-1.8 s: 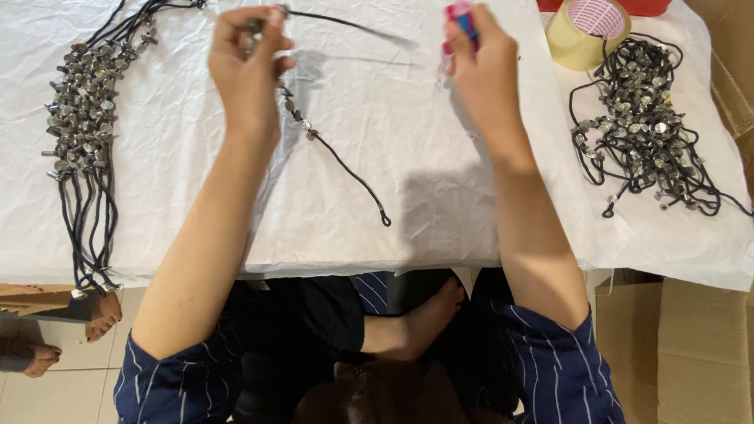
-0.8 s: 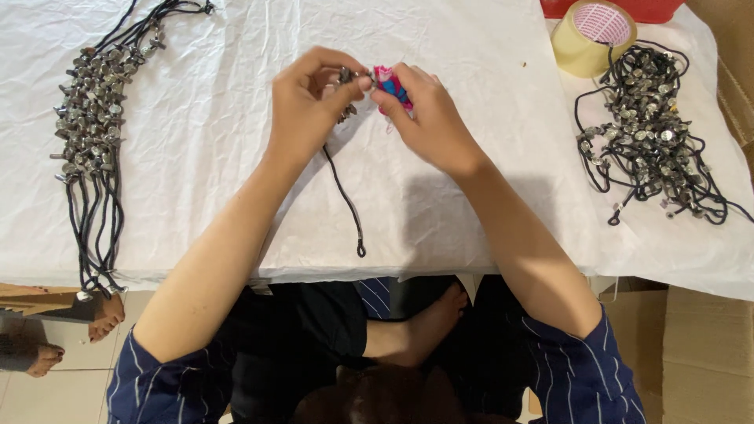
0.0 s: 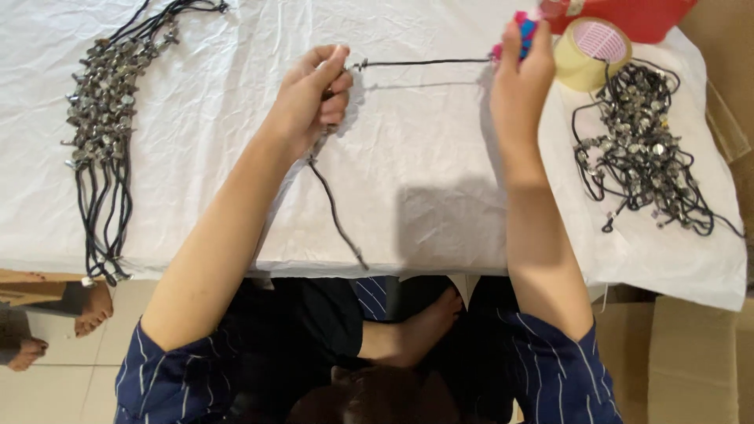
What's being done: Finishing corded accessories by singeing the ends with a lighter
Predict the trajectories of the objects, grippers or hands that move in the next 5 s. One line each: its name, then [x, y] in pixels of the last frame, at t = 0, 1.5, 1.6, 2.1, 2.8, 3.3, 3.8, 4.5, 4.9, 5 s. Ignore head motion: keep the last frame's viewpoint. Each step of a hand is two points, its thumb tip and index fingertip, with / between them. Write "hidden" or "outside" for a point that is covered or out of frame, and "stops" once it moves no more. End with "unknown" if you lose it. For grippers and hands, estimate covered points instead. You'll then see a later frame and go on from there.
pink and blue cloth: [518, 35] [405, 107] [404, 113] [420, 98] [433, 69] [397, 102] [416, 88] [414, 83] [402, 82] [400, 79]
black cord with metal beads: [328, 108] [354, 84] [355, 88] [353, 88] [378, 81] [370, 92] [383, 86] [364, 69] [358, 71] [356, 71]
left hand: [343, 45]/[340, 55] [306, 23]/outside [311, 25]/outside [301, 23]/outside [385, 84]/[382, 96] [381, 89]/[390, 92] [382, 82]/[389, 99] [359, 55]/[372, 72] [356, 51]/[370, 70] [351, 49]/[367, 68]
right hand: [515, 22]/[512, 25] [375, 123]/[383, 120] [376, 131]/[380, 127] [397, 106]/[407, 112] [422, 56]/[426, 47] [381, 105]/[375, 74] [412, 62]/[404, 87] [418, 62]/[412, 67] [415, 75]/[392, 49] [405, 84]/[396, 42]

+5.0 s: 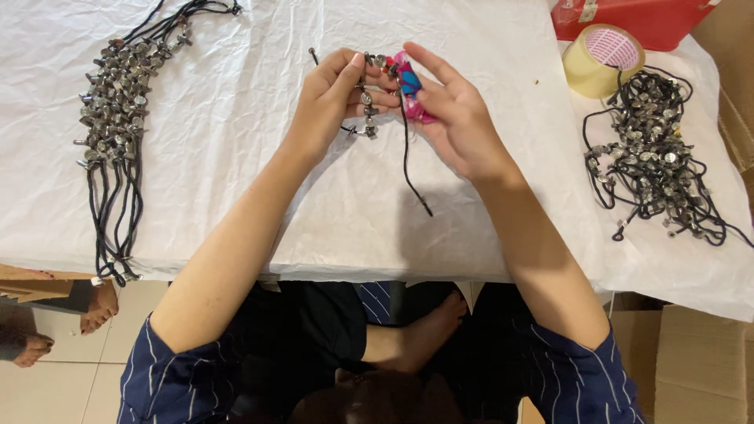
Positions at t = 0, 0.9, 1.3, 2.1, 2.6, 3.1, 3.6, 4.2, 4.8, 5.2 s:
pink and blue cloth: [409, 86] [402, 99] [414, 90] [412, 105] [412, 100] [478, 63] [499, 55] [391, 107] [406, 110] [407, 117]
black cord with metal beads: [365, 78] [353, 72] [359, 73] [356, 70] [290, 60] [354, 96] [359, 104] [361, 106] [371, 112] [368, 114]
left hand: [361, 56]/[376, 75] [374, 62]/[367, 63] [380, 67]/[372, 65] [374, 62]/[363, 60] [273, 19]/[268, 26] [380, 98]/[383, 100] [387, 98]/[389, 106] [383, 98]/[393, 102] [388, 104]/[391, 116] [387, 110]/[393, 122]
right hand: [414, 91]/[405, 49] [391, 91]/[389, 104] [416, 74]/[403, 94] [398, 94]/[400, 110] [401, 92]/[402, 106] [469, 44]/[469, 64] [502, 39]/[489, 42] [385, 115]/[383, 59] [410, 108]/[401, 109] [415, 113]/[407, 117]

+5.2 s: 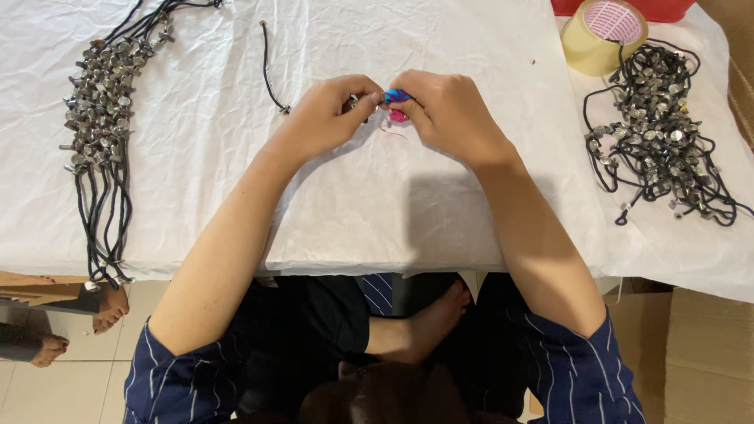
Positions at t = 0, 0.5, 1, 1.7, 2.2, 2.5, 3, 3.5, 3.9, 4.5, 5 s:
pink and blue cloth: [397, 104] [461, 55] [553, 33] [454, 60] outside outside [170, 75] [330, 121] [491, 167] [685, 222] [662, 200]
black cord with metal beads: [356, 102] [330, 77] [321, 72] [379, 93] [274, 53] [155, 95] [125, 114] [98, 88] hidden hidden hidden
black cord with metal beads: hidden hidden hidden hidden hidden hidden hidden hidden hidden [629, 145] [692, 105]
left hand: [375, 97]/[383, 110] [356, 76]/[356, 83] [348, 65]/[343, 76] [391, 131]/[371, 88] [188, 183]/[191, 158] [117, 244]/[114, 232] [90, 259]/[79, 250] [166, 157]/[155, 119] [211, 136]/[198, 79] [573, 174]/[596, 169] [679, 32]/[690, 32]
right hand: [405, 99]/[397, 103] [456, 56]/[454, 54] [547, 22]/[540, 19] [427, 28]/[421, 36] outside outside [155, 82]/[133, 70] [212, 84]/[176, 71] [491, 179]/[460, 166] [663, 209]/[663, 189] [651, 196]/[644, 172]

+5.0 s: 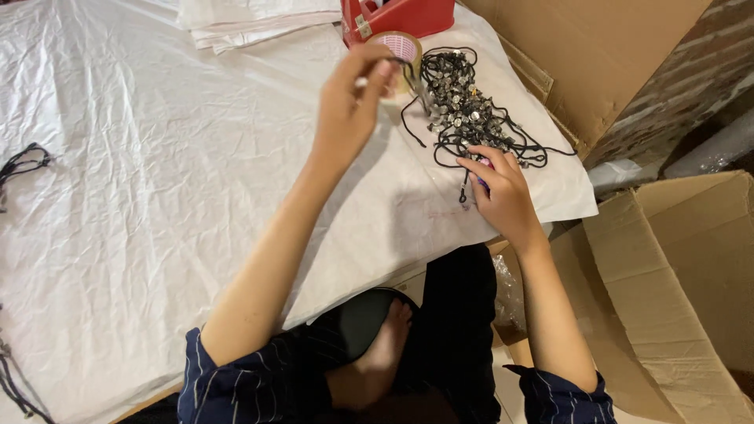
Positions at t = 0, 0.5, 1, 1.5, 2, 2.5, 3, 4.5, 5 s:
pink and blue cloth: [483, 174] [445, 183] [241, 182] [267, 153] [327, 102] [242, 144] [227, 177] [249, 129] [235, 162]
black cord with metal beads: [431, 112] [227, 206] [231, 198] [262, 177] [163, 136] [125, 128] [137, 126] [214, 190] [214, 194]
left hand: [389, 70]/[400, 66] [157, 26]/[194, 21] [125, 117]/[127, 105] [279, 190]/[274, 177] [166, 140]/[175, 140] [128, 133]/[140, 132] [135, 138]/[144, 130] [232, 160]/[231, 151] [220, 158]/[209, 147]
right hand: [475, 174]/[460, 159] [419, 175]/[404, 151] [193, 167]/[202, 179] [238, 118]/[235, 129] [320, 89]/[328, 73] [237, 141]/[228, 130] [221, 170]/[209, 169] [241, 127]/[247, 108] [230, 167]/[207, 147]

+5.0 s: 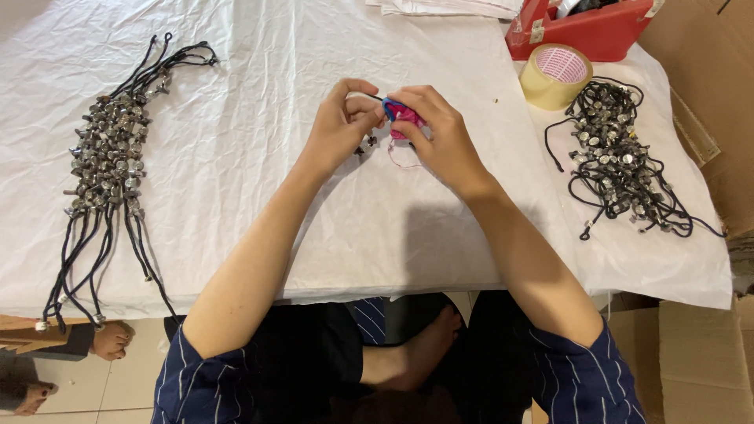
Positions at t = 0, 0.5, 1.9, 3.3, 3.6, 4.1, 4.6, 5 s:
pink and blue cloth: [403, 118] [407, 121] [459, 80] [484, 65] [407, 110] [406, 127] [445, 83] [410, 109]
black cord with metal beads: [366, 140] [368, 140] [335, 107] [373, 138] [371, 136] [391, 165] [389, 156] [389, 154]
left hand: [382, 110]/[376, 96] [383, 116]/[379, 96] [344, 82]/[343, 74] [379, 87]/[392, 104] [384, 90]/[395, 87] [397, 101]/[404, 105] [360, 69]/[365, 75] [368, 72]/[373, 77]
right hand: [396, 120]/[388, 95] [404, 124]/[394, 103] [458, 74]/[450, 64] [497, 60]/[486, 55] [407, 104]/[396, 82] [397, 115]/[400, 134] [461, 75]/[436, 58] [403, 105]/[401, 77]

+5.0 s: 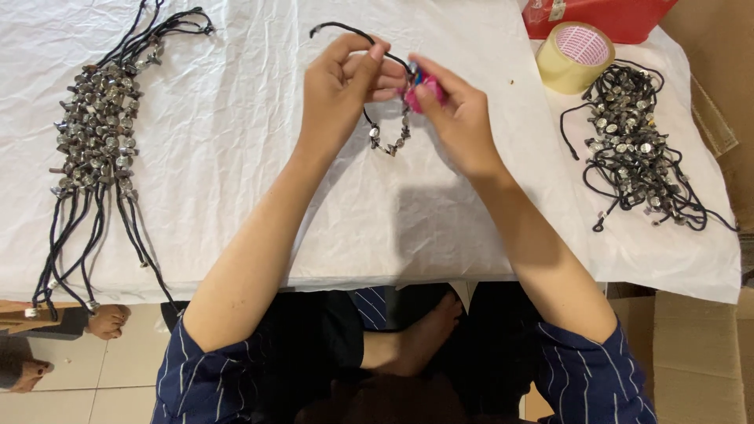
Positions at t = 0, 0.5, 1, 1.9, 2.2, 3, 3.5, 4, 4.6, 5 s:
pink and blue cloth: [424, 90] [428, 104] [420, 110] [424, 78] [420, 98] [440, 80] [425, 92] [415, 91] [422, 101] [435, 95]
black cord with metal beads: [401, 138] [403, 148] [410, 164] [403, 141] [403, 148] [409, 140] [400, 135] [398, 135] [402, 154] [409, 150]
left hand: [382, 47]/[387, 53] [404, 69]/[401, 73] [414, 85]/[424, 89] [392, 57]/[398, 57] [405, 77]/[401, 86] [395, 63]/[393, 69] [384, 56]/[385, 54] [391, 56]/[394, 56] [406, 72]/[412, 72] [419, 82]/[422, 99]
right hand: [417, 85]/[415, 54] [414, 93]/[403, 79] [408, 104]/[396, 97] [427, 80]/[434, 43] [407, 106]/[407, 70] [441, 64]/[434, 81] [421, 82]/[415, 54] [420, 82]/[411, 61] [397, 107]/[405, 112] [409, 94]/[414, 110]

